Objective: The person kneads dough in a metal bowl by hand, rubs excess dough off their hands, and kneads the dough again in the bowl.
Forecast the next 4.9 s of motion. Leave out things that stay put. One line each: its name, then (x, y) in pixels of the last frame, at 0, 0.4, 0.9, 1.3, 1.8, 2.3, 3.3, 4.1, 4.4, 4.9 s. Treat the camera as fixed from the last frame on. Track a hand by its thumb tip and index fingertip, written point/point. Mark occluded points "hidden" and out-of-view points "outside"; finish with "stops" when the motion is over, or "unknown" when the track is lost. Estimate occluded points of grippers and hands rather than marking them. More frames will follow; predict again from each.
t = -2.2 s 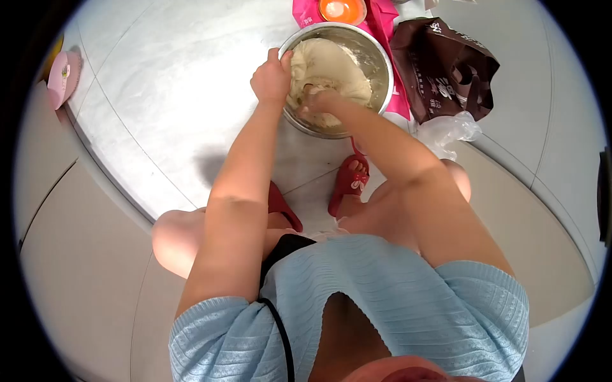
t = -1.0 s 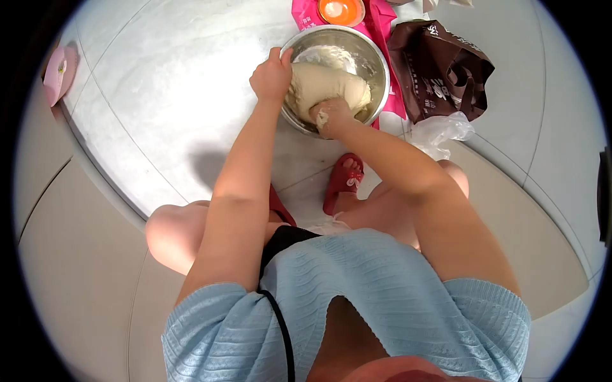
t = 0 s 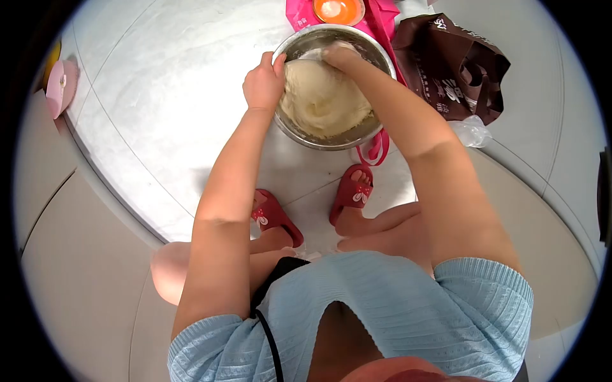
right hand: (321, 56)/(327, 59) (293, 68)/(287, 64) (342, 143)/(337, 128) (318, 125)/(318, 123) (363, 101)/(361, 103) (375, 80)/(362, 86) (296, 114)/(293, 102) (319, 134)/(308, 91) (322, 122)/(322, 101) (323, 81)/(330, 76)

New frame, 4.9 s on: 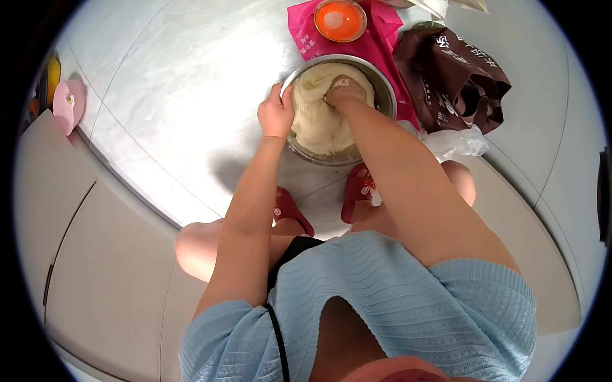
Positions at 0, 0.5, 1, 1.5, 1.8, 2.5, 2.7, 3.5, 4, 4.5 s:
metal mixing bowl: (338, 110) (341, 112) (337, 112) (337, 112) (320, 120) (319, 118) (319, 119) (321, 119) (316, 114) (320, 112)
lump of dough: (329, 107) (331, 107) (331, 106) (328, 102) (315, 113) (309, 114) (311, 113) (314, 110) (320, 100) (317, 101)
left hand: (290, 88)/(284, 87) (292, 86)/(284, 85) (290, 88)/(282, 90) (280, 92)/(279, 93) (267, 130)/(265, 132) (261, 118)/(266, 125) (257, 121)/(265, 127) (265, 109)/(266, 116) (270, 108)/(267, 118) (272, 97)/(264, 109)
right hand: (330, 94)/(337, 87) (339, 109)/(335, 96) (351, 120)/(353, 121) (340, 107)/(339, 107) (327, 147)/(332, 139) (274, 151)/(272, 150) (262, 130)/(257, 129) (318, 126)/(326, 118) (312, 114)/(321, 100) (314, 123)/(315, 106)

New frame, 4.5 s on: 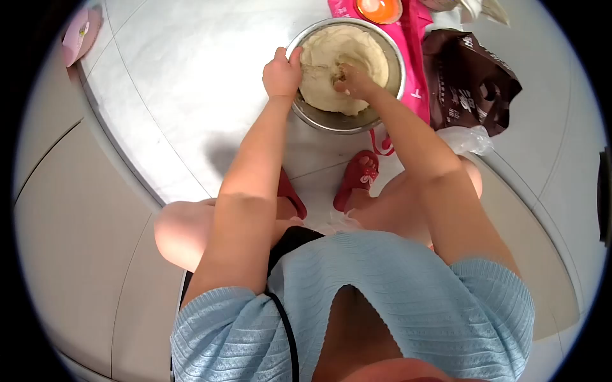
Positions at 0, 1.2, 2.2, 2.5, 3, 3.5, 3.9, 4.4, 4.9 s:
metal mixing bowl: (345, 75) (345, 74) (351, 83) (351, 87) (351, 84) (355, 84) (356, 81) (358, 87) (359, 80)
lump of dough: (341, 69) (340, 68) (344, 86) (346, 82) (347, 82) (350, 81) (344, 81) (348, 83) (352, 77)
left hand: (301, 49)/(288, 60) (299, 49)/(287, 61) (310, 49)/(295, 57) (315, 50)/(299, 56) (314, 48)/(299, 54) (314, 49)/(299, 56) (316, 47)/(301, 56) (318, 53)/(304, 61) (320, 44)/(305, 53)
right hand: (334, 88)/(337, 74) (335, 85)/(338, 70) (330, 88)/(334, 73) (338, 120)/(328, 106) (324, 101)/(325, 99) (375, 86)/(387, 76) (376, 58)/(367, 62) (327, 113)/(327, 105) (324, 88)/(324, 86)

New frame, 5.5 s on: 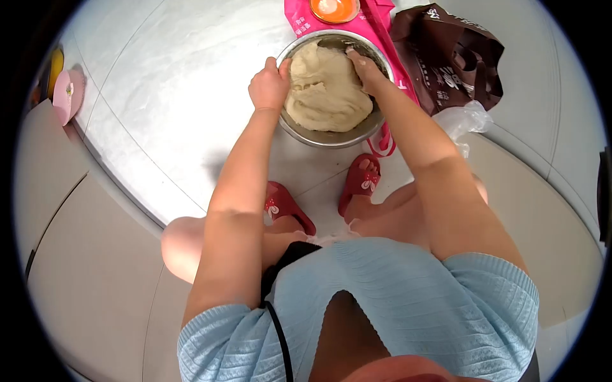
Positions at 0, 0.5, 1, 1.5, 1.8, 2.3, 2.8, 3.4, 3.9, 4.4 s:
right hand: (347, 50)/(343, 55) (306, 113)/(309, 99) (302, 92)/(303, 89) (323, 87)/(326, 49) (301, 85)/(310, 65) (311, 101)/(309, 91) (337, 123)/(334, 121) (332, 124)/(327, 106) (327, 47)/(340, 50) (324, 125)/(325, 115)

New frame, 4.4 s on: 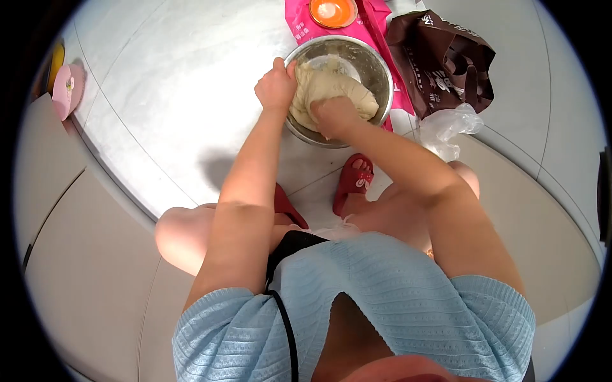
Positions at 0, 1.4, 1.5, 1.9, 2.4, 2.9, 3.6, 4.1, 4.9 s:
right hand: (320, 125)/(321, 115) (375, 92)/(365, 97) (362, 90)/(359, 93) (320, 100)/(334, 97) (301, 104)/(304, 104) (308, 134)/(311, 118) (310, 107)/(316, 89) (300, 107)/(298, 103) (333, 99)/(330, 75)

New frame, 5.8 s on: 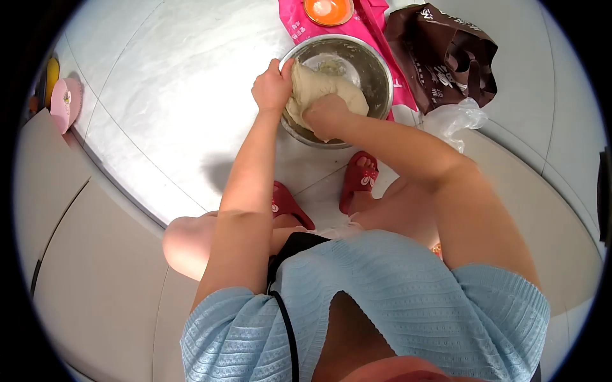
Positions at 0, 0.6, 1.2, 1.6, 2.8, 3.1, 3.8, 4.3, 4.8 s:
left hand: (291, 62)/(280, 72) (291, 62)/(279, 73) (286, 58)/(283, 71) (289, 59)/(283, 71) (287, 75)/(279, 85) stops
right hand: (324, 129)/(323, 127) (308, 111)/(311, 110) (301, 71)/(307, 57) (308, 104)/(306, 92) (326, 124)/(323, 115) (327, 101)/(331, 93) (318, 90)/(318, 83) (313, 92)/(319, 68) (307, 93)/(314, 63)

